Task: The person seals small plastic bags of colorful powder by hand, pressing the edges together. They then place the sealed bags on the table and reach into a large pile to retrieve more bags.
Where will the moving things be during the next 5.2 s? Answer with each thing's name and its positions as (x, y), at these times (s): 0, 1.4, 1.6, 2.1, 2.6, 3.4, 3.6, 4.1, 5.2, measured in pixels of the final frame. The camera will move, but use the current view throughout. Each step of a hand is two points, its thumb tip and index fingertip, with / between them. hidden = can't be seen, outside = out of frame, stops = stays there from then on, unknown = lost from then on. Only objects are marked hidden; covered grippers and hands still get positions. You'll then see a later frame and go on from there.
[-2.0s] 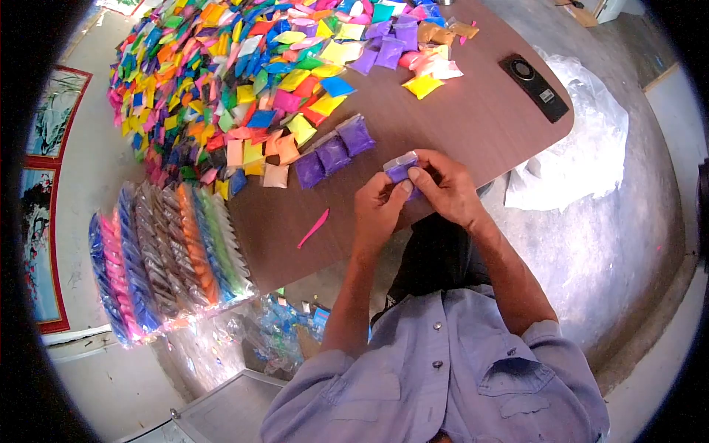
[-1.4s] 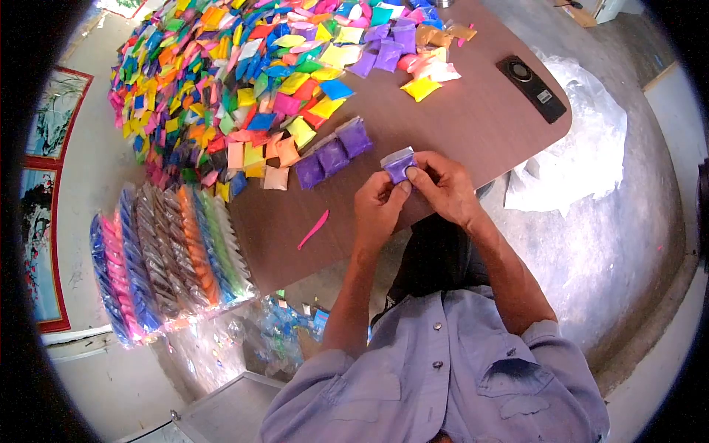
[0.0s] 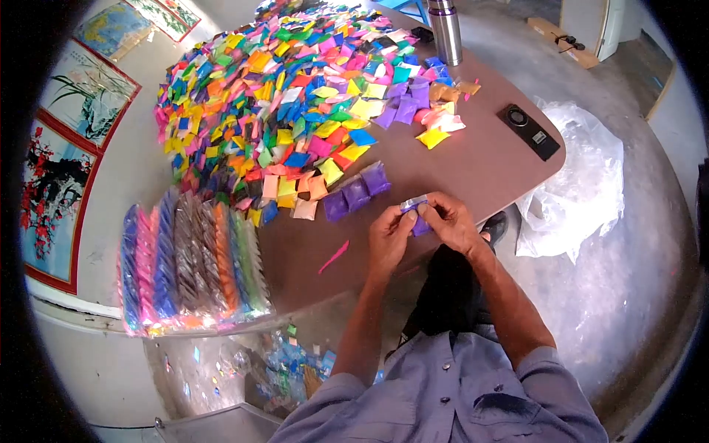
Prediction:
purple powder packet: (417, 215) (411, 214) (404, 215) (400, 212) (406, 213) (421, 217) stops
pink plastic sculpting tool: (335, 257) (335, 257) (335, 257) (335, 250) (337, 251) (344, 258) (348, 255) (419, 217) (424, 213)
left hand: (414, 215)/(414, 210) (371, 250)/(358, 239) (328, 265)/(319, 257) (329, 264)/(324, 260) (330, 263)/(326, 262) (340, 267)/(336, 267) (345, 264)/(339, 263) (412, 223)/(412, 219) (415, 218)/(416, 215)
right hand: (422, 209)/(419, 207) (417, 205)/(419, 191) (418, 212)/(419, 193) (407, 238)/(404, 212) (410, 239)/(410, 209) (429, 245)/(428, 223) stops

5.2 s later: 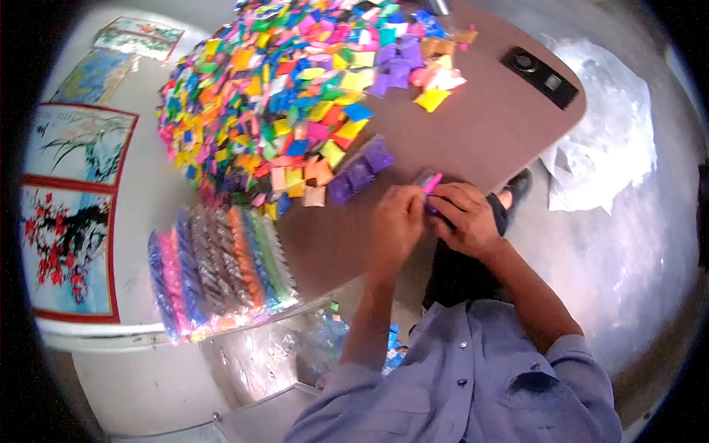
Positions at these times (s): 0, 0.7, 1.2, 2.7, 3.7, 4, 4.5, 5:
pink plastic sculpting tool: (429, 187) (422, 197) (423, 192) (419, 201) (431, 210) (405, 213) (398, 213) (403, 207)
left hand: (418, 195)/(419, 192) (413, 205)/(411, 201) (413, 201)/(413, 196) (415, 211)/(413, 209) (428, 224)/(426, 223) (405, 228)/(403, 225) (398, 228)/(395, 224) (398, 217)/(396, 214)
right hand: (437, 220)/(432, 202) (439, 213)/(434, 198) (439, 214)/(436, 200) (439, 204)/(436, 191) (439, 196)/(437, 187) stops

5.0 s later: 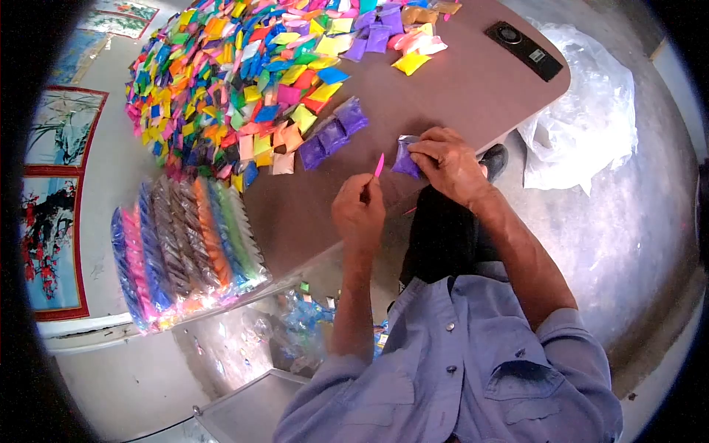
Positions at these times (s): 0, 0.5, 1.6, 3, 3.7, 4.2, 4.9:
pink plastic sculpting tool: (379, 168) (400, 169) (411, 135) (411, 164) (417, 151) (399, 159) (389, 153)
left hand: (374, 179)/(372, 176) (392, 181)/(388, 178) (399, 133)/(395, 130) (399, 172)/(395, 170) (405, 152)/(400, 150) (389, 167)/(385, 165) (382, 162)/(378, 163)
right hand: (419, 157)/(416, 149) (421, 185)/(413, 168) (429, 177)/(420, 167) (432, 185)/(422, 171) (432, 184)/(422, 169) (431, 183)/(421, 170) (427, 180)/(421, 171)

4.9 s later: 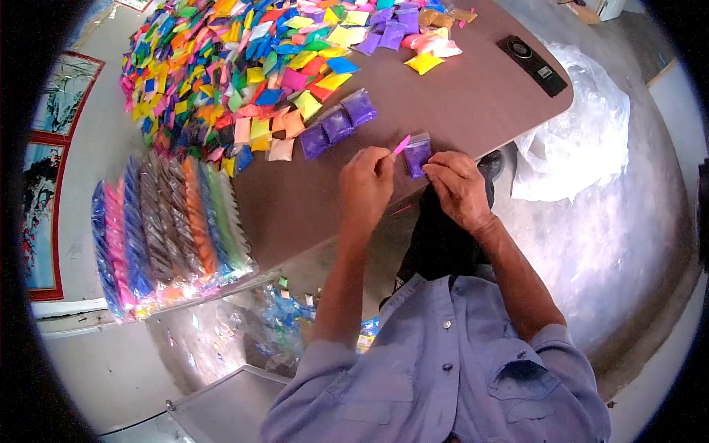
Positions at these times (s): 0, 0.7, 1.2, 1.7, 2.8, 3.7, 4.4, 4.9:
purple powder packet: (418, 156) (414, 157) (413, 164) (412, 163) (328, 170) stops
pink plastic sculpting tool: (400, 147) (406, 165) (400, 164) (383, 173) (291, 191) (296, 200) stops
purple powder packet: hidden hidden hidden hidden hidden hidden (220, 75) (224, 113)
left hand: (391, 155)/(387, 156) (401, 178)/(397, 180) (395, 175)/(390, 179) (381, 184)/(377, 187) (286, 200)/(282, 200) (221, 87)/(215, 91) (203, 81)/(207, 81) (208, 113)/(207, 111)
right hand: (434, 177)/(430, 168) (424, 166)/(418, 153) (423, 168)/(421, 156) (422, 168)/(422, 155) (340, 186)/(326, 173) (342, 184)/(334, 168) stops

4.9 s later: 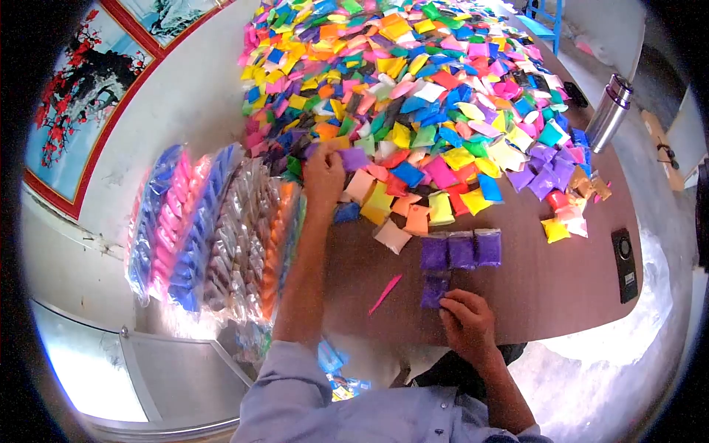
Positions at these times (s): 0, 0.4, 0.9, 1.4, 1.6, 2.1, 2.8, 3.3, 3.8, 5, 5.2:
purple powder packet: (353, 158) (353, 150) (352, 139) (351, 129) (360, 132) (502, 200) (547, 181) stops
purple powder packet: hidden hidden hidden (359, 107) (370, 109) (516, 181) (554, 159) stops
left hand: (339, 151)/(337, 146) (357, 113)/(355, 104) (359, 115)/(357, 113) (354, 101)/(352, 105) (361, 101)/(363, 106) (516, 164)/(508, 159) (496, 144)/(490, 136) (340, 141)/(317, 137) (341, 136)/(327, 143) (324, 141)/(301, 144) (331, 130)/(310, 130)

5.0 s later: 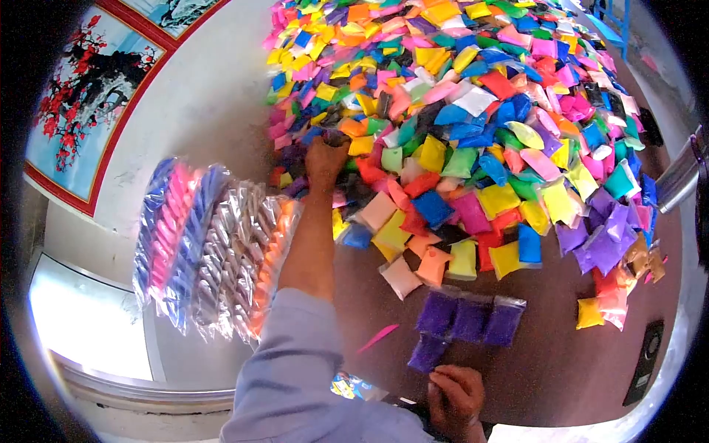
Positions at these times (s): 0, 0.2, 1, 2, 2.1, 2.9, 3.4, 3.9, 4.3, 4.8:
purple powder packet: hidden hidden (471, 118) (444, 324) (454, 375) (405, 426) (405, 429) (399, 431) stops
left hand: (348, 143)/(324, 143) (356, 131)/(334, 129) (419, 127)/(408, 107) (419, 319)/(431, 312) (431, 376)/(444, 362) (400, 430)/(403, 421) (394, 424)/(397, 419) (397, 432)/(401, 424) (400, 429)/(406, 422) (400, 426)/(405, 424)
right hand: (429, 388)/(431, 379) (434, 385)/(436, 378) (435, 385)/(437, 377) (449, 390)/(460, 375) (444, 402)/(460, 383) (407, 435)/(409, 429) stops

